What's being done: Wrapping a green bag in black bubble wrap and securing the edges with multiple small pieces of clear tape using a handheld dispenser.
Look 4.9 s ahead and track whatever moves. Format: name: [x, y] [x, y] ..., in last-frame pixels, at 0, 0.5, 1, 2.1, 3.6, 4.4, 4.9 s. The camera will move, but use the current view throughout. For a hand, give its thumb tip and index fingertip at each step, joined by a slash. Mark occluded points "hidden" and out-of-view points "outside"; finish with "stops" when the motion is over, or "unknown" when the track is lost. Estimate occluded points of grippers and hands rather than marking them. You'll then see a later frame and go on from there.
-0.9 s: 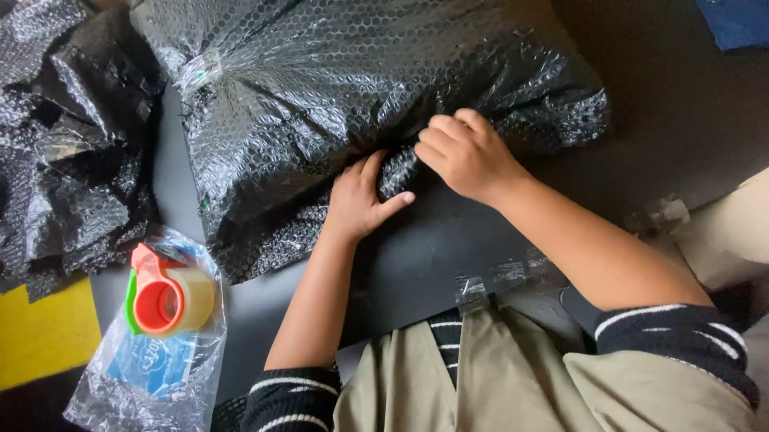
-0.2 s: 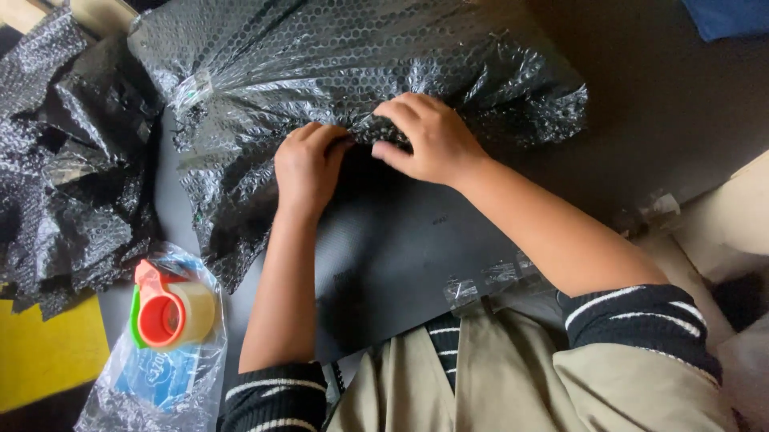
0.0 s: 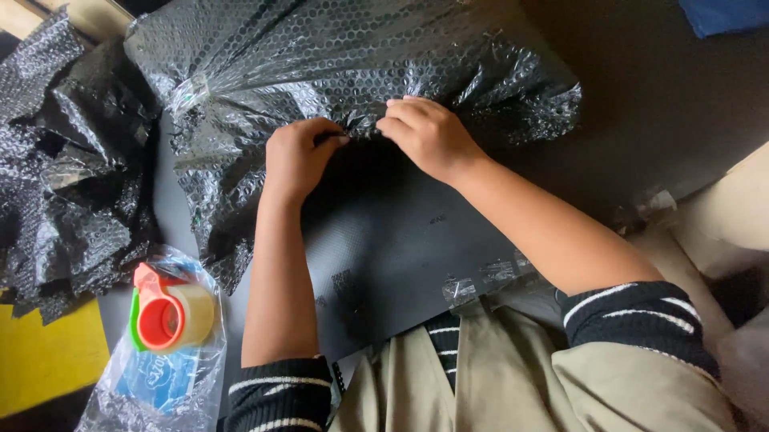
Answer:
black bubble-wrapped package: [348, 82] [344, 78] [335, 78] [328, 87] [333, 83] [351, 86] [359, 100]
small piece of clear tape: hidden hidden hidden [422, 241] [337, 117] [372, 162] [372, 162]
left hand: [341, 139]/[340, 132] [365, 142]/[359, 136] [390, 166]/[373, 133] [370, 185]/[361, 159] [360, 183]/[348, 162] [237, 217]/[229, 207] [315, 299]/[304, 287]
right hand: [379, 128]/[380, 123] [379, 116]/[384, 108] [508, 104]/[509, 83] [450, 218]/[461, 218] [376, 130]/[363, 120] [443, 150]/[432, 146] [356, 218]/[348, 226]

